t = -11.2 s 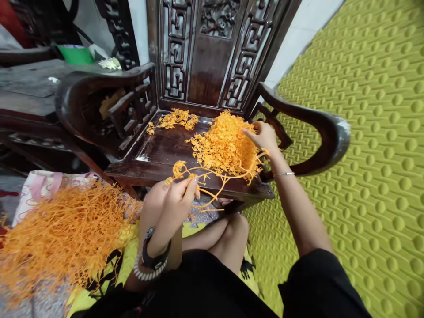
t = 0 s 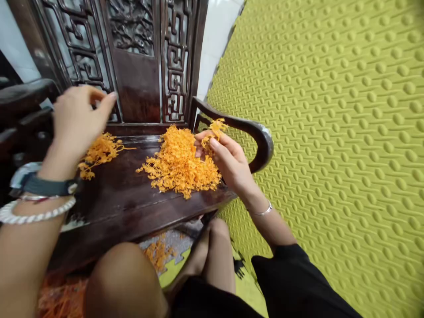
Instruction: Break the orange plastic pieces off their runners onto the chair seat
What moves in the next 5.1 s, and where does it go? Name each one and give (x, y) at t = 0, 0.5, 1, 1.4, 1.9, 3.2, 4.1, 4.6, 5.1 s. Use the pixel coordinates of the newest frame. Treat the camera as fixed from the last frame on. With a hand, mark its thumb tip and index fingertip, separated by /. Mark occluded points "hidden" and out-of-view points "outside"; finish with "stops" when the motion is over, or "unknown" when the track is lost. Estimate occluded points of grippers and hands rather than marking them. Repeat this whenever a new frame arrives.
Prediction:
short orange plastic sprig: (213, 133) (234, 186) (218, 205) (223, 205) hidden (224, 198) (246, 205) hidden hidden
left hand: (117, 97)/(104, 101) (237, 187)/(220, 192) (211, 165)/(196, 182) (204, 153)/(190, 173) (192, 157)/(179, 176) (233, 169)/(224, 180) (206, 150)/(203, 160) outside outside
right hand: (209, 138)/(194, 135) (217, 200)/(220, 180) (225, 217)/(224, 204) (236, 238)/(232, 227) (197, 154)/(199, 152) (226, 209)/(228, 227) (235, 214)/(223, 216) (169, 261)/(172, 261) (160, 260)/(160, 252)

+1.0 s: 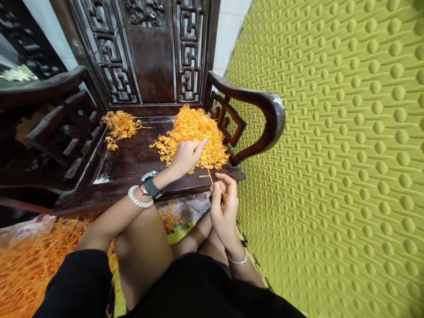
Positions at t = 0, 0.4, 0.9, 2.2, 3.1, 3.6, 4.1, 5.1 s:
short orange plastic sprig: (210, 177) (213, 176) hidden (218, 171) (235, 178) outside hidden hidden
bushy orange plastic runner: (169, 216) (169, 216) (169, 216) (169, 216) (169, 216) (169, 216) (171, 216) (200, 300)
left hand: (208, 139)/(193, 155) (202, 127)/(189, 147) (191, 131)/(179, 149) (231, 144)/(224, 157) (208, 126)/(207, 137) (40, 222)/(58, 216) (20, 265)/(20, 264) (190, 269)/(196, 290)
right hand: (215, 188)/(216, 176) (221, 206)/(219, 196) (203, 131)/(206, 130) (215, 180)/(217, 198) (223, 185)/(212, 186) (168, 218)/(172, 221) (169, 223)/(170, 217) unknown

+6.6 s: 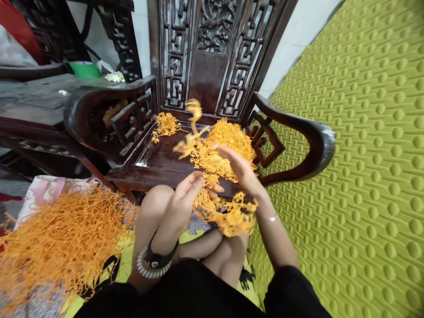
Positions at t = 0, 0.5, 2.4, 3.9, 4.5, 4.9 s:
bushy orange plastic runner: (211, 190) (220, 253) (220, 281) (215, 187) (220, 188) (239, 194)
left hand: (206, 179)/(210, 179) (223, 201)/(215, 217) (219, 185)/(211, 208) (191, 177)/(196, 173) (198, 178)/(197, 177) (200, 185)/(196, 192)
right hand: (235, 171)/(218, 152) (224, 166)/(231, 185) (232, 110)/(237, 120) (254, 142)/(248, 142) (244, 139)/(243, 135) (240, 186)/(220, 171)

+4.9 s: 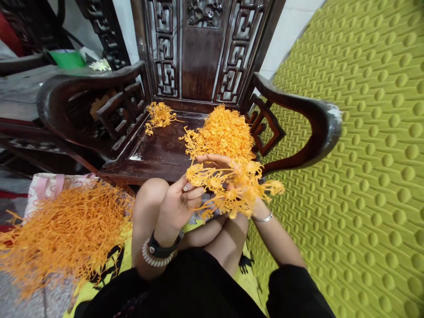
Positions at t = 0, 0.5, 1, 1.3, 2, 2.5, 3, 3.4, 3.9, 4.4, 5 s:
bushy orange plastic runner: (229, 185) (251, 193) (232, 210) (202, 254) (217, 231) (206, 205) (215, 217) (222, 236) (224, 236) (212, 239) (200, 218)
left hand: (191, 177)/(185, 185) (222, 199)/(226, 199) (208, 222)/(201, 229) (181, 300)/(205, 247) (204, 189)/(204, 198) (212, 200)/(204, 221) (221, 209)/(210, 229) (229, 227)/(216, 248) (216, 242)/(204, 272) (197, 222)/(186, 246) (188, 209)/(201, 212)
right hand: (228, 177)/(209, 161) (258, 169)/(240, 166) (234, 190)/(244, 171) (283, 167)/(239, 177) (197, 201)/(190, 201) (225, 176)/(211, 190) (252, 179)/(230, 195) (281, 193)/(261, 214) unknown

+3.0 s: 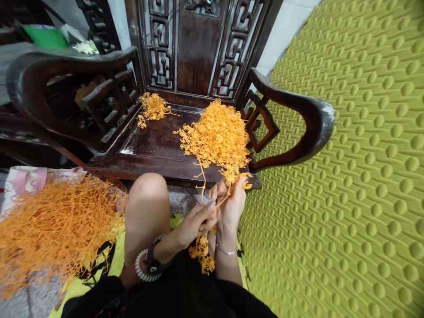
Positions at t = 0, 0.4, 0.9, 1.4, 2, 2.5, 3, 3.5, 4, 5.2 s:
bushy orange plastic runner: (211, 212) (218, 231) (220, 231) (208, 234) (196, 213) (209, 212) (208, 233) (197, 241) (197, 238) (177, 191)
left hand: (217, 204)/(206, 224) (225, 221)/(211, 241) (212, 236)/(199, 265) (193, 217)/(181, 240) (184, 204)/(197, 207) (205, 210)/(201, 231) (204, 230)/(194, 251) (187, 234)/(176, 255) (187, 226)/(175, 245) (157, 172)/(163, 177)
right hand: (249, 174)/(227, 190) (277, 189)/(256, 208) unknown

